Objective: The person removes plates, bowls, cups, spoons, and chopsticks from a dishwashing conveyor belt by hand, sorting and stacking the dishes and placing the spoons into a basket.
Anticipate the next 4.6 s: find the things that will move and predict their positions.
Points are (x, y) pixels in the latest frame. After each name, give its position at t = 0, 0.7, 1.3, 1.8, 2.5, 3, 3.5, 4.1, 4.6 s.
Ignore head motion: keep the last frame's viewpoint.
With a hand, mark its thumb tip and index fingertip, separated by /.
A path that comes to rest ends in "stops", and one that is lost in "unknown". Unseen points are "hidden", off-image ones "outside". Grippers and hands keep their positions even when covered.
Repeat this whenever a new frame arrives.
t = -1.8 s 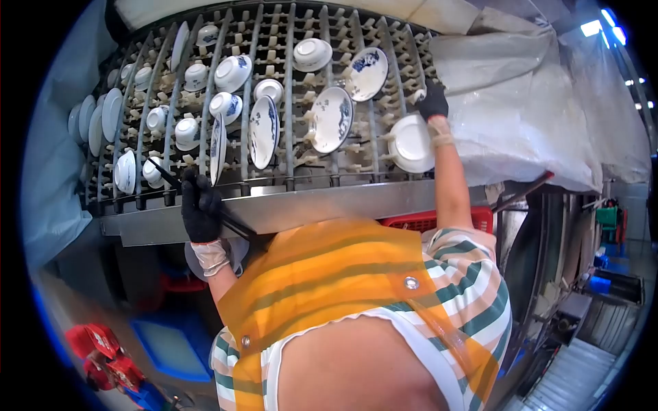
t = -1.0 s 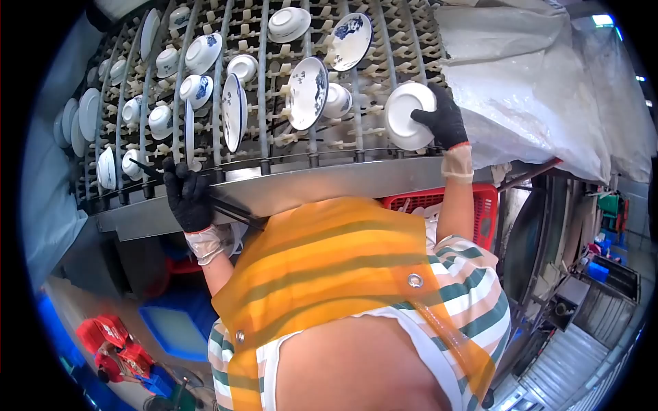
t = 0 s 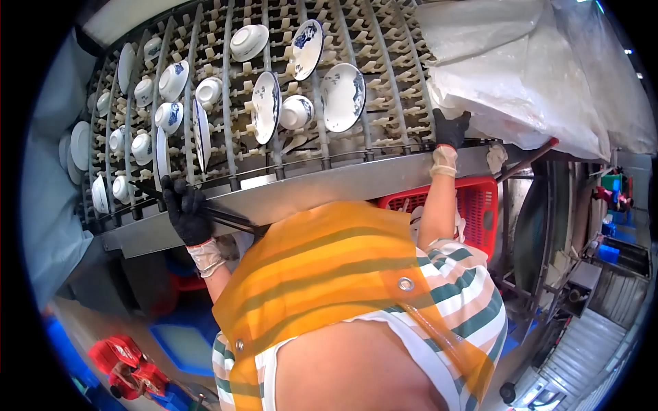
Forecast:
bunch of black chopsticks: (190, 208) (210, 199) (226, 200) (331, 144) (329, 145) (338, 140) (354, 139) (368, 135) (379, 136)
blue-patterned white plate: hidden (427, 84) (373, 50) stops
blue-patterned white plate: hidden hidden hidden hidden (449, 93) (426, 100) (401, 107) stops
blue-patterned white plate: hidden hidden hidden hidden (449, 58) (449, 58) (434, 62) (421, 56) (421, 56)
left hand: (164, 195)/(166, 178) (182, 188)/(183, 169) (195, 184)/(197, 167) (342, 163)/(344, 161) (343, 159)/(350, 148) (353, 156)/(360, 146) (368, 152)/(373, 142) (383, 150)/(385, 141) (391, 149)/(393, 139)
right hand: (435, 112)/(466, 112) (426, 88)/(440, 77) (379, 83)/(369, 76) (361, 169)/(351, 162) (442, 99)/(464, 95) (444, 106)/(443, 98) (439, 63)/(451, 53) (462, 81)/(468, 67) (434, 105)/(434, 93)

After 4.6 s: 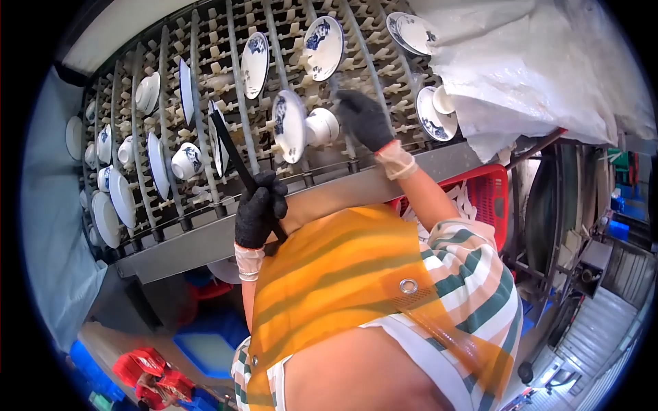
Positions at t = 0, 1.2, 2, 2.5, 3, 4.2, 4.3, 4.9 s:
bunch of black chopsticks: (248, 178) (292, 165) (326, 147) (358, 132) (241, 256) (236, 299) (237, 295) (267, 193)
white footed cup: hidden (442, 114) (404, 132) stops
patterned plate with red stain: (416, 34) (416, 34) (416, 34) (416, 34) (405, 38) (387, 50) stops
blue-patterned white plate: (403, 34) (403, 34) hidden hidden hidden (420, 56) (413, 76) (412, 75)
crumpled clear plastic wrap: hidden hidden hidden (378, 98) (234, 225) hidden hidden hidden
left hand: (261, 192)/(272, 174) (306, 178)/(315, 161) (343, 159)/(348, 146) (378, 142)/(370, 124) (227, 253)/(236, 253) (231, 285)/(232, 280) (230, 279)/(232, 276) (273, 198)/(261, 196)
right hand: (343, 109)/(343, 93) (436, 117)/(448, 102) (417, 83)/(427, 76) (400, 116)/(394, 104) (406, 30)/(410, 15) (426, 48)/(417, 34) (425, 49)/(418, 35) (434, 42)/(430, 33)

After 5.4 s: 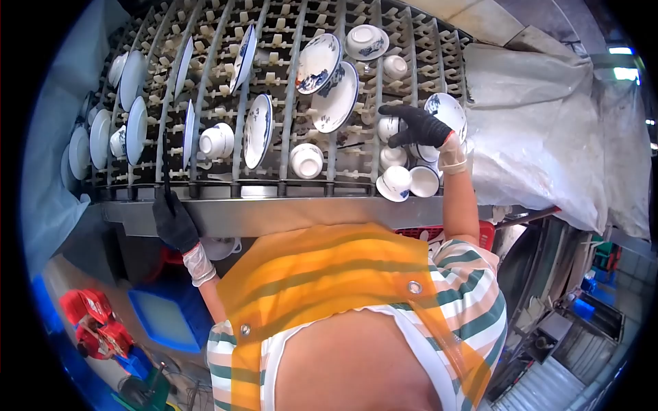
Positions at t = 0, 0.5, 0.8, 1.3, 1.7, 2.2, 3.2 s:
bunch of black chopsticks: (168, 190) (181, 190) (188, 187) (251, 176) (306, 168) (368, 161) (325, 157)
white footed cup: (390, 128) (357, 104) stops
blue-patterned white plate: (446, 115) (446, 115) (446, 108) (434, 57) stops
white cup with blue pattern: (426, 150) (426, 150) (426, 150) (422, 133) (400, 105) stops
white cup with blue rim: (423, 182) (423, 182) (423, 182) (423, 182) (416, 180) (427, 117) (427, 117)
white cup with blue pattern: (393, 157) (393, 157) (393, 157) (393, 157) (395, 157) (357, 154) (357, 154)
left hand: (171, 194)/(162, 189) (183, 194)/(175, 187) (190, 194)/(182, 187) (329, 203)/(326, 179) (392, 197)/(408, 178) (366, 175)/(364, 159) (340, 163)/(342, 144)
right hand: (390, 133)/(384, 110) (413, 106)/(415, 92) (457, 90)/(463, 84) (418, 139)/(420, 120) (421, 169)/(417, 159) (418, 174)/(423, 154) (483, 173)/(479, 172)

